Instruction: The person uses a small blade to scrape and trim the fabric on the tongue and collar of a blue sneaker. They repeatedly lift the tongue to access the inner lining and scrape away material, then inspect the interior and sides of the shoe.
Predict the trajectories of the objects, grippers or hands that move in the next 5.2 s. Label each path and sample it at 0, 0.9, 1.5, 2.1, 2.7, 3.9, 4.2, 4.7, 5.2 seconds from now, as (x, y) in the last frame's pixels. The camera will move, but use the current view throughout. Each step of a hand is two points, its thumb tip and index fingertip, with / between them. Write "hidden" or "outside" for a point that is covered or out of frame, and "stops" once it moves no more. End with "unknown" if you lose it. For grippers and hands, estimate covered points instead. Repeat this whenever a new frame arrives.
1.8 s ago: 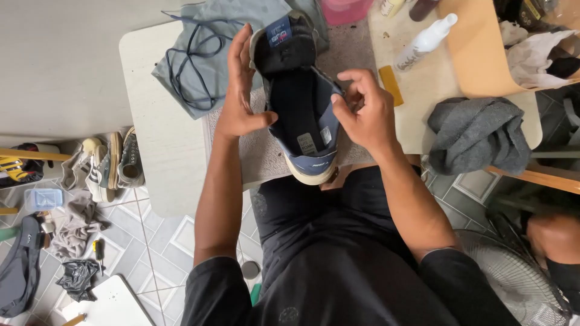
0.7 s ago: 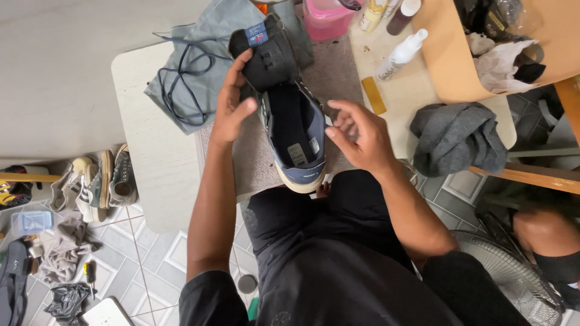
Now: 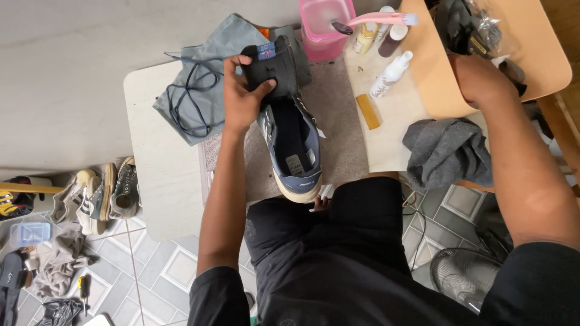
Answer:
blue sneaker: (286, 124) (283, 116) stops
small black thread snips: hidden (292, 83) (288, 92) (278, 94) (277, 95) (321, 54) (315, 73) (320, 78) (264, 74)
left hand: (273, 80)/(248, 65) (274, 83)/(257, 98) (273, 77)/(257, 94) (271, 77)/(254, 94) (270, 78)/(258, 94) (270, 81)/(274, 86) (274, 85)/(273, 91) (250, 83)/(249, 72) (249, 75)/(246, 79)
right hand: (435, 75)/(444, 84) (307, 79)/(295, 89) (287, 97)/(281, 82) (279, 91)/(277, 83) (277, 95)/(277, 86) (321, 56)/(314, 51) (292, 80)/(304, 75) (297, 77)/(304, 79) (264, 84)/(255, 60)

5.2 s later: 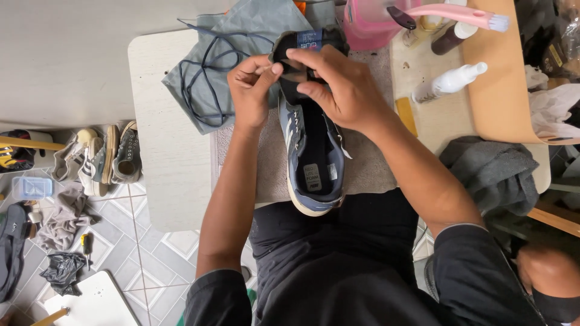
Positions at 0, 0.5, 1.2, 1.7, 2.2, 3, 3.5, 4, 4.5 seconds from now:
small black thread snips: (303, 73) (302, 70) (301, 75) (304, 73) (307, 72) (301, 77) (351, 62) (341, 101) (337, 110)
left hand: (280, 65)/(276, 70) (273, 66)/(275, 81) (279, 72)/(281, 86) (279, 70)/(282, 82) (277, 69)/(281, 80) (281, 72)/(283, 83) (281, 72)/(282, 80) (294, 80)/(289, 74) (305, 89)/(291, 45)
right hand: (302, 86)/(293, 54) (304, 81)/(305, 51) (303, 84)/(305, 59) (307, 84)/(308, 57) (307, 81)/(312, 56) (304, 85)/(306, 65) (345, 69)/(343, 45) (311, 94)/(315, 77) (312, 88)/(308, 70)

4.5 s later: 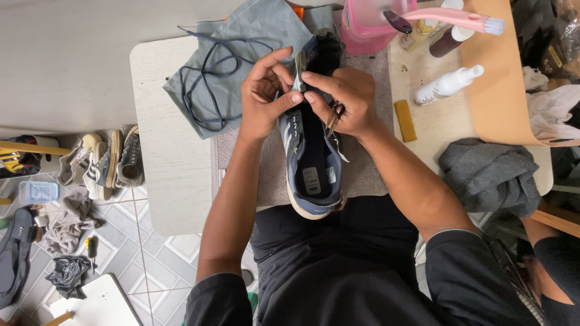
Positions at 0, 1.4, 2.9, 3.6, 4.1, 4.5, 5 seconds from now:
small black thread snips: (334, 114) (308, 74) (376, 63) (364, 63) (366, 60) (372, 69) (370, 62)
left hand: (302, 94)/(288, 51) (296, 83)/(291, 59) (275, 89)/(289, 60) (286, 94)/(294, 63) (303, 101)/(297, 70) (309, 99)/(298, 71) (295, 88)/(294, 75)
right hand: (309, 93)/(305, 76) (311, 82)/(311, 62) (360, 59)/(353, 71) (347, 60)/(349, 70) (350, 59)/(349, 70) (352, 67)/(362, 80) (355, 58)/(350, 73)

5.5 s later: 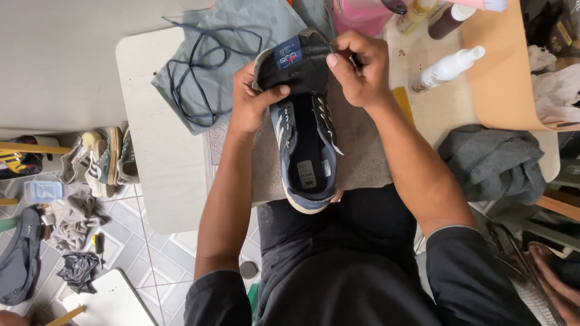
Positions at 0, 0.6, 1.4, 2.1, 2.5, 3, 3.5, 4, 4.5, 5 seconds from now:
small black thread snips: (354, 63) (350, 65) (352, 59) (357, 54) (354, 68) (331, 94) (329, 85) (321, 78) (314, 63) (314, 82)
left hand: (290, 86)/(285, 72) (262, 68)/(279, 75) (269, 75)/(280, 68) (252, 66)/(279, 61) (280, 106)/(282, 113) (275, 116)/(281, 116) (269, 113)/(280, 116) (273, 112)/(280, 114) (287, 100)/(282, 109) (291, 99)/(283, 110)
right hand: (330, 56)/(340, 64) (324, 65)/(321, 53) (328, 56)/(322, 44) (335, 53)/(324, 51) (326, 75)/(344, 87) (307, 138)/(326, 113) (304, 108)/(332, 101) (297, 85)/(325, 89) (321, 61)/(297, 72) (317, 89)/(310, 78)

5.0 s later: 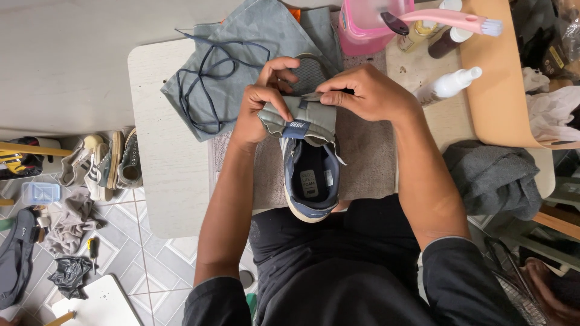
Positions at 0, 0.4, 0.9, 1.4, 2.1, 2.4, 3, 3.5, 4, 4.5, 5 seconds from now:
small black thread snips: (319, 95) (318, 98) (323, 90) (319, 97) (331, 89) (325, 91) (331, 83) (327, 91) (326, 92) (332, 84) (326, 92)
left hand: (297, 110)/(289, 121) (296, 111)/(289, 122) (297, 110)/(289, 122) (294, 118)/(293, 118) (293, 114)/(292, 116) (262, 90)/(285, 62) (303, 103)/(302, 95) stops
right hand: (322, 101)/(316, 91) (322, 103)/(315, 94) (326, 94)/(316, 85) (322, 97)/(314, 97) (312, 123)/(314, 96) (308, 118)/(315, 102) (318, 99)/(310, 85) (319, 97)/(315, 84) (318, 97)/(317, 84) (321, 94)/(315, 75) (317, 100)/(312, 85)

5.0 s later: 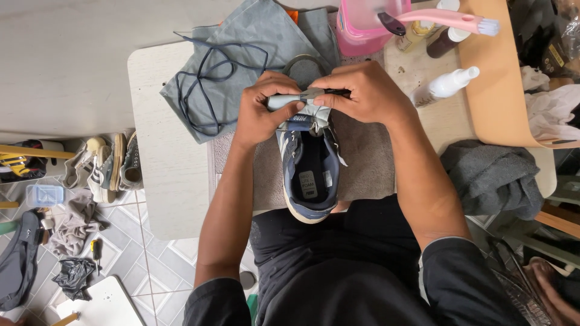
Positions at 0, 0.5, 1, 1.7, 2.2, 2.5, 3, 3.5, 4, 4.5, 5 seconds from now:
small black thread snips: (324, 92) (323, 92) (321, 91) (313, 97) (311, 97) (312, 97) (319, 95) (348, 99) (358, 93) (329, 104) (338, 85)
left hand: (305, 104)/(300, 98) (304, 103)/(300, 100) (305, 103)/(297, 97) (303, 107)/(295, 103) (306, 106)/(297, 101) (303, 107)/(296, 102) (302, 107)/(296, 98) (299, 97)/(296, 92) (294, 144)/(289, 77) (301, 96)/(289, 72) (292, 93)/(284, 88)
right hand: (316, 101)/(311, 86) (315, 96)/(311, 88) (314, 101)/(306, 80) (310, 98)/(316, 87) (310, 96)/(318, 90) (311, 95)/(318, 90) (299, 100)/(304, 96) (327, 125)/(316, 112) (322, 106)/(330, 98) (295, 102)/(305, 99) (321, 99)/(316, 75)

